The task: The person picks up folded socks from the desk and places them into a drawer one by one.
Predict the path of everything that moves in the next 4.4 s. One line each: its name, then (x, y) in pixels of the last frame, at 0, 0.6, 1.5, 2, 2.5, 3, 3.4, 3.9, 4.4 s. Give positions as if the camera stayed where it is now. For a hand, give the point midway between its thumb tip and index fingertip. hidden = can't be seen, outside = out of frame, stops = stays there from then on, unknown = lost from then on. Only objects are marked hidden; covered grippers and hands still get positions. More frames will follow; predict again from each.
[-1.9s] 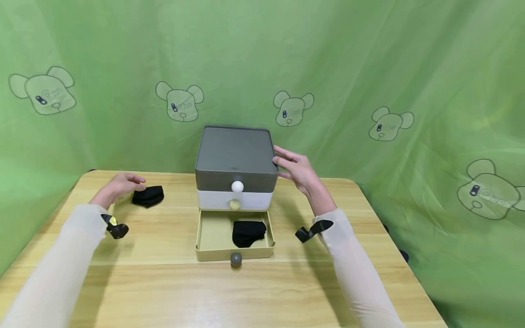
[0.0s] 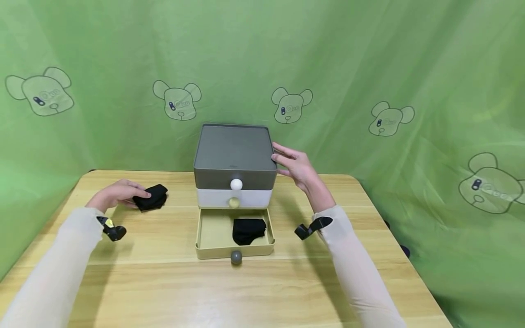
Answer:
folded black socks: (151, 198) (150, 196) (198, 209) (214, 219) (215, 226) (219, 232) stops
left hand: (164, 193) (163, 190) (211, 202) (228, 214) (228, 222) (234, 226) (233, 224) stops

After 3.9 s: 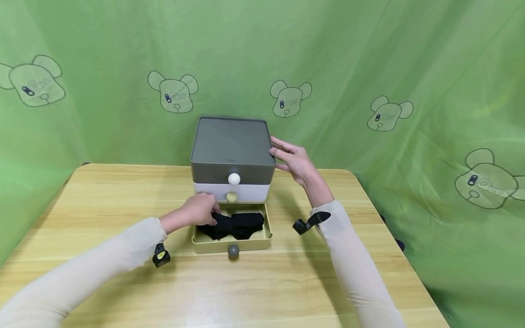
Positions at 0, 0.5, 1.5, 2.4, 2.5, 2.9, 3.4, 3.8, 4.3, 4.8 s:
yellow drawer with gray knob: (232, 230) (232, 230) (232, 230) (232, 229) (232, 229) (232, 227) (230, 221) (230, 216) (230, 212) (230, 209)
left hand: (231, 219) (228, 217) (237, 243) (247, 255) (247, 254) (247, 250) (244, 236) (244, 226) (244, 220) (244, 217)

